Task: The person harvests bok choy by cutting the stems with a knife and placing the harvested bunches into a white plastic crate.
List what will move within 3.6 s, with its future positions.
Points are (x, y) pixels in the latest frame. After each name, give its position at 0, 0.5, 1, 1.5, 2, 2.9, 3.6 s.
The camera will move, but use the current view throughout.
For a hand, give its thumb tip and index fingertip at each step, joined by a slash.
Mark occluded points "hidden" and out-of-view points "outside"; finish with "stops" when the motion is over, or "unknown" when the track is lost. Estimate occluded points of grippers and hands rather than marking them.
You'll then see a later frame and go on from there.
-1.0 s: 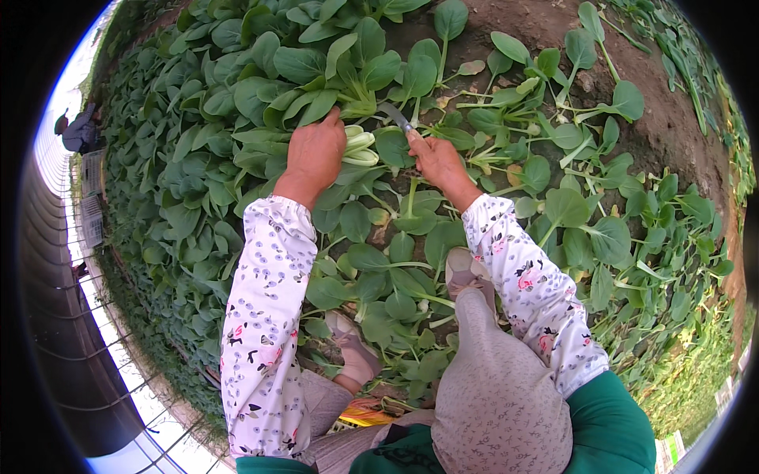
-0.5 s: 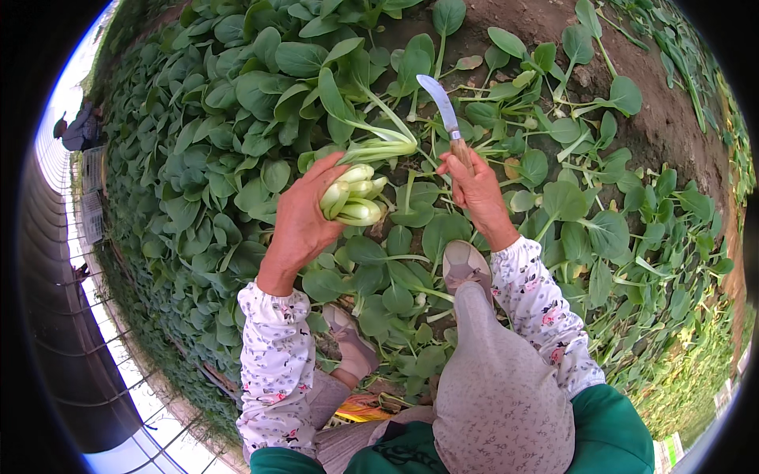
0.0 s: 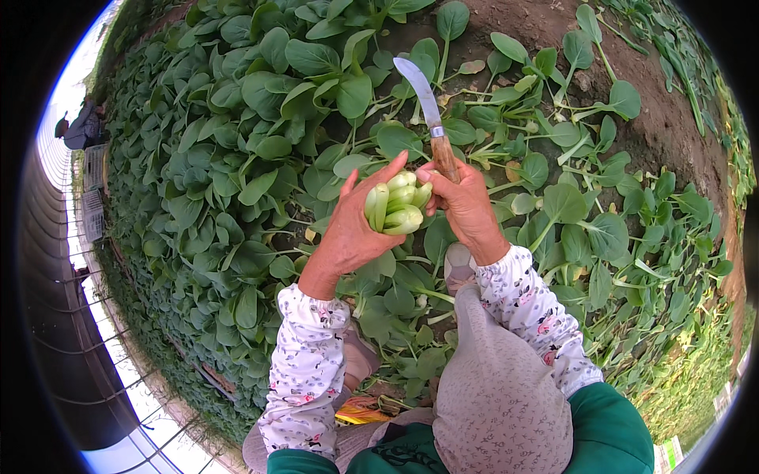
curved knife with wooden handle: (436, 130) (399, 112) (392, 118) (448, 122) (408, 121) (363, 102) (237, 211)
bunch of bok choy: (395, 204) (346, 122) (343, 149) (348, 231) (367, 218) (316, 134) (273, 352)
single bok choy plant: (332, 81) (332, 81) (326, 106) (384, 160) (398, 209) hidden hidden
single bok choy plant: hidden hidden hidden hidden (291, 91) (288, 98) (206, 380)
left hand: (406, 222)/(401, 169) (324, 122)/(329, 114) (321, 156)/(324, 136) (364, 241)/(353, 198) (360, 202)/(358, 178) (295, 144)/(296, 127) (286, 381)/(257, 301)
right hand: (425, 168)/(429, 168) (402, 128)/(413, 136) (393, 130)/(400, 147) (441, 167)/(435, 137) (395, 169)/(403, 157) (364, 114)/(380, 118) (257, 295)/(259, 240)

